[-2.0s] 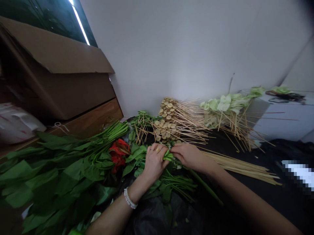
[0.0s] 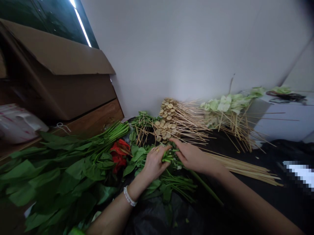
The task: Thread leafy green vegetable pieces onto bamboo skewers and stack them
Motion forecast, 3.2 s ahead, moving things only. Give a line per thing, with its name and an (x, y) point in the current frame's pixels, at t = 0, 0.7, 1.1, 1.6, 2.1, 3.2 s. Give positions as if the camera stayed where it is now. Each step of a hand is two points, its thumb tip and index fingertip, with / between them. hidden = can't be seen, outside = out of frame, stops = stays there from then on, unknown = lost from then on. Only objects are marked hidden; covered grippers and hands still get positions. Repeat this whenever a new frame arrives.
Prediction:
bunch of leafy greens: (150, 160) (156, 160) (159, 161) (160, 162) (162, 166) (166, 175)
short green stem piece: (168, 159) (172, 141) (181, 136) hidden hidden hidden
long thick green stalk: (205, 185) (205, 185) (205, 185) (205, 185) (205, 185) (196, 173)
left hand: (168, 158)/(172, 149) (158, 145)/(158, 141) (162, 150)/(162, 146) (177, 168)/(176, 164) (190, 200)/(189, 174) (174, 194)/(176, 176)
right hand: (177, 153)/(170, 141) (184, 147)/(177, 140) (188, 140)/(187, 145) (180, 147)/(176, 145) (175, 156)/(169, 153) (204, 184)/(195, 171)

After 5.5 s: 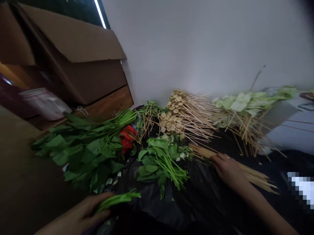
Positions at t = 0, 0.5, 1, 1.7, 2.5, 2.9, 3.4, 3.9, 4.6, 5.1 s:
bamboo skewer: hidden hidden (209, 160) (206, 160) (207, 161) (208, 161) (209, 163) (208, 162) (209, 166) (210, 166)
small leafy green sprig: hidden hidden hidden (176, 154) (171, 135) (174, 137) (173, 138) (173, 138) (174, 139) (176, 140)
right hand: (214, 162)/(210, 161) (223, 168)/(215, 165) (205, 161)/(198, 155) (197, 153)/(192, 147) (198, 156)/(193, 147) (197, 157)/(192, 147) (197, 157)/(191, 148) (197, 157)/(191, 148) (196, 159)/(189, 149) (197, 159)/(189, 150)

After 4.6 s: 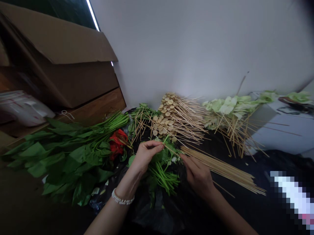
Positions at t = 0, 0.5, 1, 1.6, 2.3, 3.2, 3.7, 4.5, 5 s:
bamboo skewer: (198, 170) (199, 171) (198, 170) (206, 156) (198, 163) (197, 168) (197, 169) (198, 170) (201, 167)
small leafy green sprig: (164, 144) (167, 145) (171, 147) (183, 138) (175, 147) (171, 148) (171, 149) (171, 149) (175, 146)
leafy green sprig: hidden hidden hidden (160, 156) (155, 141) (162, 143) (163, 144) (165, 144) (172, 147)
left hand: (165, 146)/(163, 145) (169, 148)/(166, 147) (173, 149)/(172, 149) (169, 167)/(169, 165) (157, 143)/(156, 138) (163, 145)/(162, 141) (163, 145)/(162, 143) (166, 148)/(164, 145) (165, 145)/(164, 142)
right hand: (186, 164)/(179, 154) (187, 164)/(179, 155) (186, 162)/(180, 154) (198, 154)/(195, 148) (189, 160)/(184, 153) (186, 163)/(180, 154) (186, 164)/(180, 155) (186, 164)/(179, 156) (191, 160)/(186, 152)

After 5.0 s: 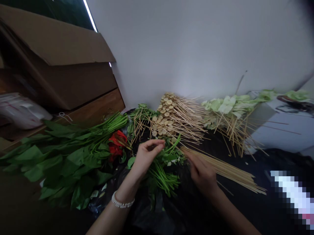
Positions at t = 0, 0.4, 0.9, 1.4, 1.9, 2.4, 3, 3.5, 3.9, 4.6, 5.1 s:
bamboo skewer: (201, 168) (209, 160) (205, 164) (203, 164) (198, 166) (196, 167) (197, 168) (196, 169) (197, 171) (198, 173) (197, 174)
small leafy green sprig: (175, 147) (190, 135) (180, 142) (179, 144) (175, 149) (172, 149) hidden hidden hidden hidden hidden
leafy green sprig: (172, 148) (183, 124) (177, 142) (176, 144) (172, 150) (170, 149) (170, 150) (169, 150) (169, 151) (167, 153) (168, 153)
broad-leaved green sprig: hidden (158, 169) (153, 139) (145, 131) (156, 138) (162, 142) (162, 143) (163, 146) (164, 147) stops
left hand: (164, 146)/(164, 143) (159, 173)/(165, 174) (152, 145)/(152, 144) (148, 137)/(146, 131) (156, 141)/(155, 137) (163, 145)/(161, 143) (163, 146)/(162, 143) (164, 149)/(162, 147) (170, 153)/(168, 149) (171, 159)/(167, 160) (171, 156)/(169, 156)
right hand: (191, 160)/(186, 153) (201, 154)/(198, 147) (196, 157)/(192, 150) (196, 157)/(190, 150) (192, 160)/(186, 152) (187, 163)/(181, 155) (187, 164)/(180, 155) (186, 165)/(178, 157) (185, 164)/(178, 156) (186, 168)/(177, 161) (185, 167)/(176, 160)

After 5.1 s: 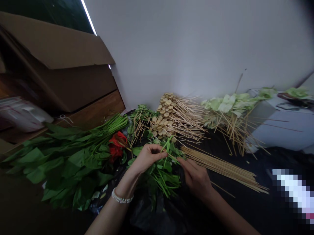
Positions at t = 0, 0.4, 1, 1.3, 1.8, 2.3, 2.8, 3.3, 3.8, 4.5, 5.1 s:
bamboo skewer: (197, 173) (199, 172) (197, 171) (209, 155) (211, 155) (197, 160) (195, 167) (195, 168) (195, 169) (195, 170) (191, 168)
leafy green sprig: (167, 153) (174, 155) (174, 156) (195, 149) (198, 147) (185, 156) (174, 156) (174, 156) (174, 157) (173, 157) (179, 162)
broad-leaved green sprig: (163, 149) (165, 146) (171, 152) (188, 150) (191, 147) (179, 158) (168, 157) (168, 157) (169, 158) (168, 158) (175, 162)
thin leafy green sprig: hidden hidden hidden hidden (154, 149) (148, 137) (159, 146) (160, 146) (162, 148) (163, 148) (171, 158)
left hand: (171, 156)/(169, 156) (169, 152)/(169, 148) (171, 155)/(171, 152) (153, 139)/(154, 137) (153, 153)/(158, 154) (149, 137)/(147, 130) (160, 146)/(160, 145) (162, 147)/(161, 146) (163, 148)/(163, 148) (167, 151)/(165, 153) (160, 145)/(162, 143)
right hand: (185, 166)/(176, 159) (186, 164)/(177, 157) (186, 164)/(178, 157) (204, 153)/(200, 148) (207, 151)/(202, 146) (194, 159)/(188, 153) (186, 164)/(178, 157) (186, 164)/(177, 158) (185, 165)/(177, 158) (184, 165)/(176, 159) (189, 166)/(186, 169)

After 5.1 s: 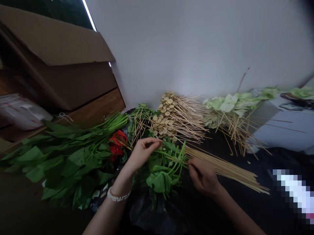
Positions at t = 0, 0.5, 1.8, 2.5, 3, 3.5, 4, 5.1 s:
leafy green sprig: (181, 161) (178, 162) (177, 154) stops
broad-leaved green sprig: (176, 162) (174, 164) (172, 156) stops
thin leafy green sprig: (172, 157) (170, 160) (169, 151) stops
long-stemmed green sprig: hidden (161, 151) (160, 140) (164, 142) (163, 143) (166, 144) (162, 143) (165, 145)
left hand: (161, 144)/(163, 143) (165, 151)/(168, 152) (161, 143)/(163, 142) (164, 146)/(166, 144) (164, 148)/(164, 142) (168, 151)/(165, 143) (162, 145)/(162, 142) (166, 148)/(165, 148)
right hand: (191, 166)/(188, 168) (188, 169)/(184, 170) (185, 163)/(181, 159) stops

